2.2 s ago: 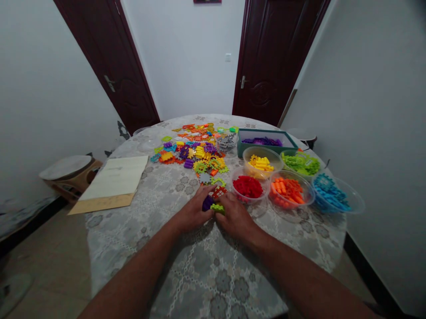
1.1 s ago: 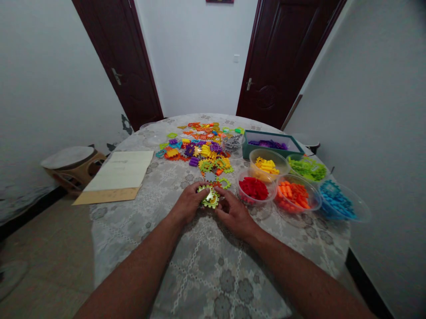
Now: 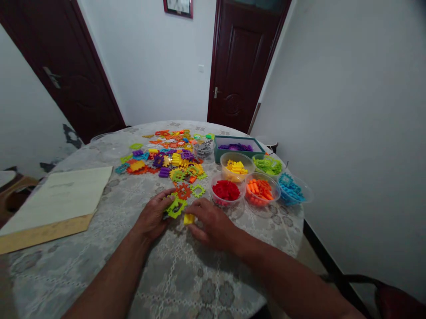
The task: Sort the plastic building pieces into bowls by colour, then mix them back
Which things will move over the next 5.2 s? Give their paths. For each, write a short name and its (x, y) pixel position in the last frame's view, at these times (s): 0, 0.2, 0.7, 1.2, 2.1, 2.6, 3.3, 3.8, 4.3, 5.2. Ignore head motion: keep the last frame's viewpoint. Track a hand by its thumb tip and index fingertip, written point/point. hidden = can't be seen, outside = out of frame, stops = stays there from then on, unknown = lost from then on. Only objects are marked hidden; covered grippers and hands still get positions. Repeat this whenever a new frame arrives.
small yellow building piece: (189, 218) (224, 168) hidden hidden hidden hidden hidden hidden hidden hidden
orange square lattice piece: (184, 191) (184, 191) (186, 195) (221, 176) hidden hidden hidden hidden hidden hidden
lime green square frame piece: (176, 208) (179, 209) (174, 214) (174, 208) (176, 205) (178, 207) (182, 203) (240, 161) hidden hidden
lime green gear piece: hidden hidden hidden hidden hidden hidden (178, 194) (180, 194) (182, 194) (232, 162)
left hand: (178, 197)/(177, 189) (180, 198)/(180, 190) (179, 200)/(181, 191) (178, 198)/(178, 191) (178, 196)/(178, 189) (180, 196)/(181, 192) (178, 194)/(182, 191) (179, 193)/(182, 189) (182, 194)/(185, 189) (175, 211)/(186, 191)
right hand: (190, 225)/(183, 213) (224, 174)/(221, 164) (194, 192)/(189, 183) (229, 174)/(225, 169) (258, 168)/(252, 164) (186, 216)/(176, 211) (189, 211)/(182, 206) (244, 163)/(240, 161) (267, 160)/(262, 155) (239, 167)/(235, 165)

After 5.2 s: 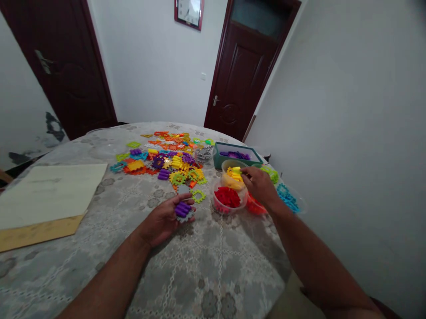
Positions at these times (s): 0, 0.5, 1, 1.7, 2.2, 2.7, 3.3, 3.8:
purple ribbed piece: (183, 209) (184, 208) (188, 209) (231, 153) hidden hidden hidden hidden
grey gear piece: (186, 217) (187, 217) (187, 215) (188, 212) (197, 195) (206, 181) hidden hidden
left hand: (179, 216)/(190, 196) (182, 217)/(192, 195) (188, 215)/(195, 198) (188, 215)/(191, 191) (189, 210)/(194, 194) (187, 201)/(189, 198) (185, 207)/(189, 206) (172, 200)/(176, 198)
right hand: (243, 175)/(239, 172) (268, 167)/(263, 164) (194, 217)/(188, 209) (237, 154)/(235, 151) (182, 225)/(178, 223) (208, 180)/(206, 181) (198, 181)/(191, 180) (186, 265)/(181, 267)

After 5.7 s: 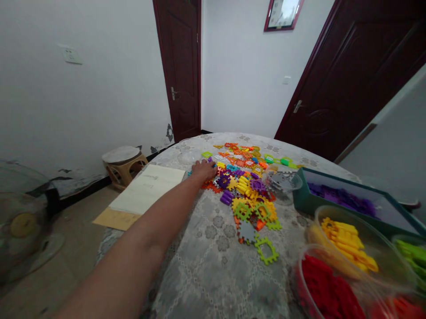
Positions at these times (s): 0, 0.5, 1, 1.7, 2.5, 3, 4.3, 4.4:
blue square lattice piece: hidden hidden hidden (236, 223) (257, 244) (254, 240) (257, 235) (258, 237)
left hand: (216, 168)/(214, 164) (223, 189)/(219, 187) unknown

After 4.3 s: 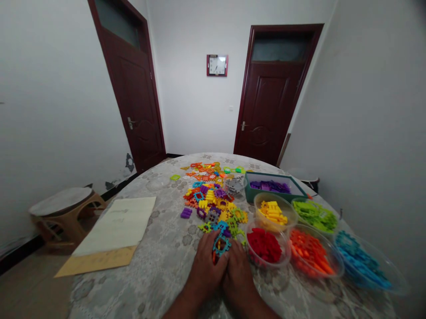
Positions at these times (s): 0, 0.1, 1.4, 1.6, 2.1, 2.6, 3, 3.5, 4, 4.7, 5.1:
blue square lattice piece: (222, 229) (222, 229) (220, 228) (219, 229) (220, 232) (221, 229) (216, 229) (215, 229) (214, 226) (209, 222) (214, 223)
blue ring gear piece: (221, 245) (218, 245) (217, 245) (216, 246) (213, 242) (219, 243) (220, 245) (206, 241) (206, 241) (201, 234) (206, 237)
yellow gear piece: hidden hidden hidden hidden hidden hidden hidden hidden (208, 250) (208, 242) (212, 244)
bunch of orange gear pieces: hidden hidden hidden hidden hidden (211, 240) (209, 240) (208, 251) (208, 261) (205, 251) (208, 254)
left hand: (222, 255)/(220, 232) (219, 256)/(221, 231) (219, 255)/(225, 238) (221, 249)/(225, 237) (220, 245)/(219, 228) (219, 239)/(210, 223) (218, 238)/(209, 224) (217, 238)/(206, 225) (214, 237)/(205, 224) (209, 233)/(201, 218) (213, 233)/(207, 218)
right hand: (224, 259)/(220, 243) (223, 260)/(219, 243) (224, 260)/(217, 249) (224, 258)/(217, 248) (223, 257)/(217, 247) (223, 258)/(216, 246) (223, 261)/(216, 247) (218, 265)/(209, 253) (228, 263)/(216, 259) (226, 260)/(216, 256) (232, 249)/(223, 240)

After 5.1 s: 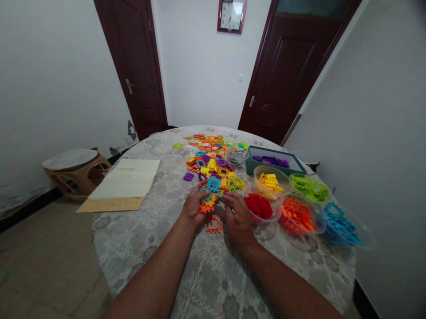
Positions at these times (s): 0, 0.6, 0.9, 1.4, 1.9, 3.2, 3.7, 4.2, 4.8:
grey gear piece: (220, 199) (222, 198) (220, 199) hidden hidden (236, 166) hidden hidden hidden
blue square lattice piece: (214, 184) (215, 184) (213, 183) (212, 182) (213, 182) (217, 184) (221, 191) (266, 188) hidden

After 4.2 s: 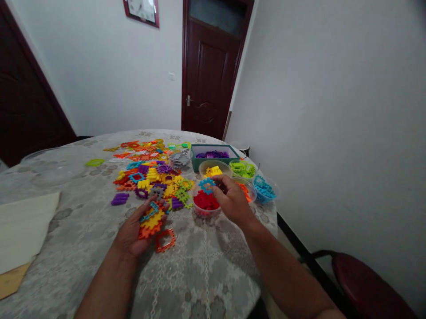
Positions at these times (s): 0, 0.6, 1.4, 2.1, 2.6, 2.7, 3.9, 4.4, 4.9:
blue ring gear piece: (150, 213) (148, 212) (153, 216) (157, 218) (231, 187) (257, 181) hidden hidden hidden
yellow gear piece: (153, 222) (151, 222) (154, 226) (154, 229) (153, 219) (153, 218) (155, 224) (165, 216) hidden
bunch of orange gear pieces: (149, 230) (147, 231) (154, 234) (151, 237) (150, 231) (149, 230) (153, 233) (157, 229) (156, 225)
left hand: (153, 205)/(156, 196) (146, 207)/(156, 195) (155, 206)/(162, 196) (163, 209)/(168, 197) (157, 208)/(162, 196) (157, 208)/(162, 196) (151, 204)/(162, 199) (155, 204)/(164, 201) (149, 204)/(160, 200)
right hand: (213, 189)/(209, 181) (277, 188)/(272, 187) (165, 222)/(155, 219) (164, 224)/(161, 223) (235, 197)/(230, 194) (259, 188)/(255, 186) (169, 232)/(157, 225) (178, 218)/(171, 216) (217, 171)/(213, 167)

